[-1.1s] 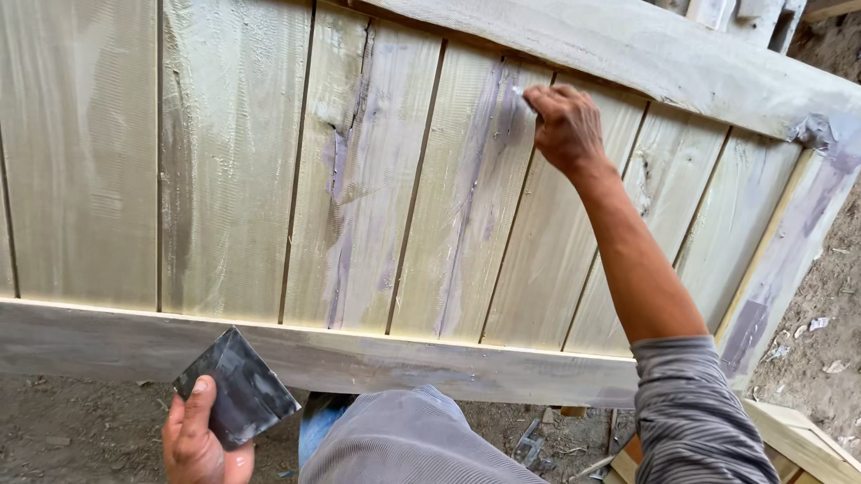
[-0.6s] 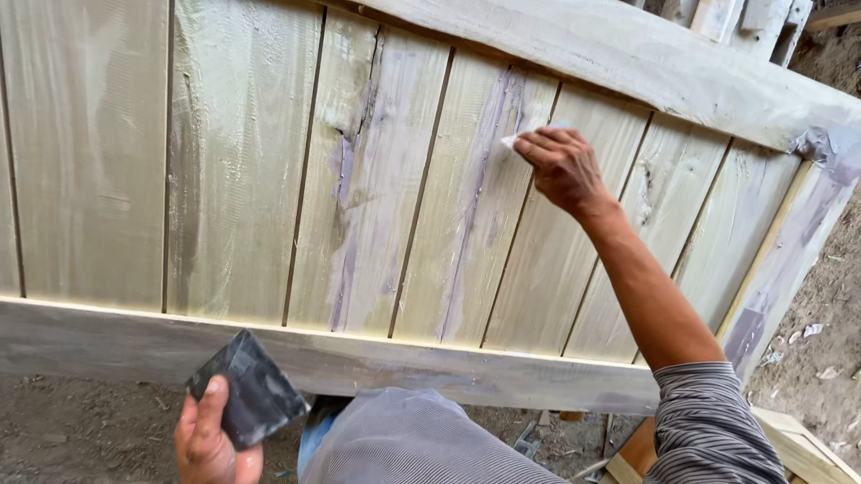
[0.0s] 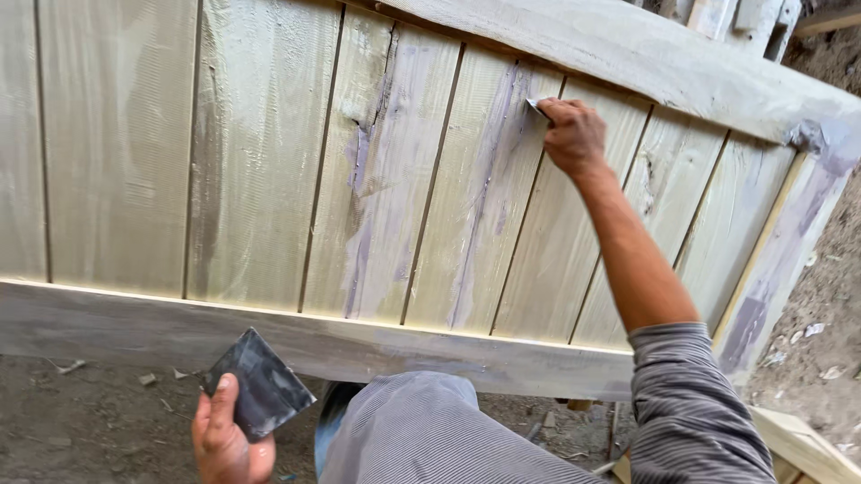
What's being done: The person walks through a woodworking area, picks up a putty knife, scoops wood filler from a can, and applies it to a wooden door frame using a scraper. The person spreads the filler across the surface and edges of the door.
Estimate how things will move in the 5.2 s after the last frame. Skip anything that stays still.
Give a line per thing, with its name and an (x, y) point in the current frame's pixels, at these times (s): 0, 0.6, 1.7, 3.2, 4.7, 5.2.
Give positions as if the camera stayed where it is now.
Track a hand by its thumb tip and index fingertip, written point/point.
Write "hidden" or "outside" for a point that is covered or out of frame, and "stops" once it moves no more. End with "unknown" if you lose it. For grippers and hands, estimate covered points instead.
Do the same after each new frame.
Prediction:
dark square metal scraper: (258, 384) (299, 420) outside outside outside outside
thin shiny putty scraper blade: (535, 106) (385, 397) outside hidden outside outside
left hand: (228, 384)/(239, 369) (263, 426)/(278, 396) outside outside outside outside
right hand: (559, 123)/(540, 113) (397, 412)/(388, 370) outside outside outside outside

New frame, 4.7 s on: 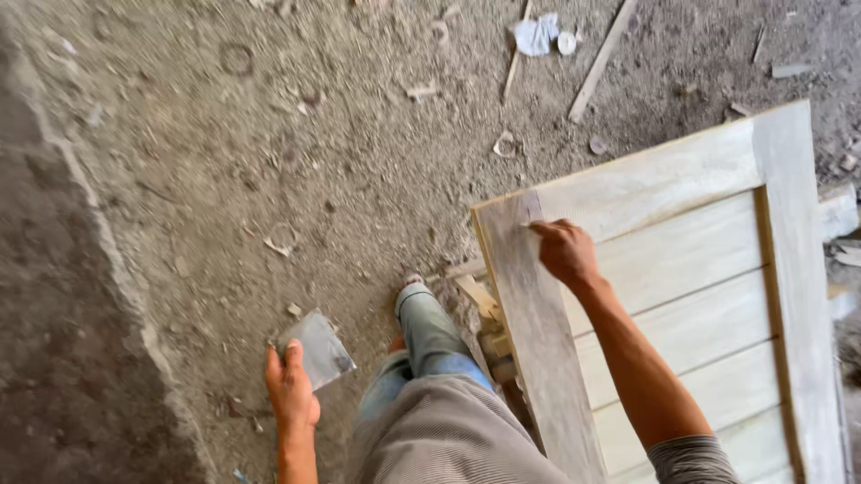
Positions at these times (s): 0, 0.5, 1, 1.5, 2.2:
dark square metal scraper: (316, 351) (466, 137) outside outside outside
thin shiny putty scraper blade: (530, 226) (547, 176) (600, 53) outside (796, 174)
left hand: (290, 339)/(286, 333) (449, 109)/(453, 116) outside outside outside
right hand: (549, 229)/(531, 213) (559, 186)/(563, 150) (602, 82)/(612, 39) outside (813, 173)/(816, 193)

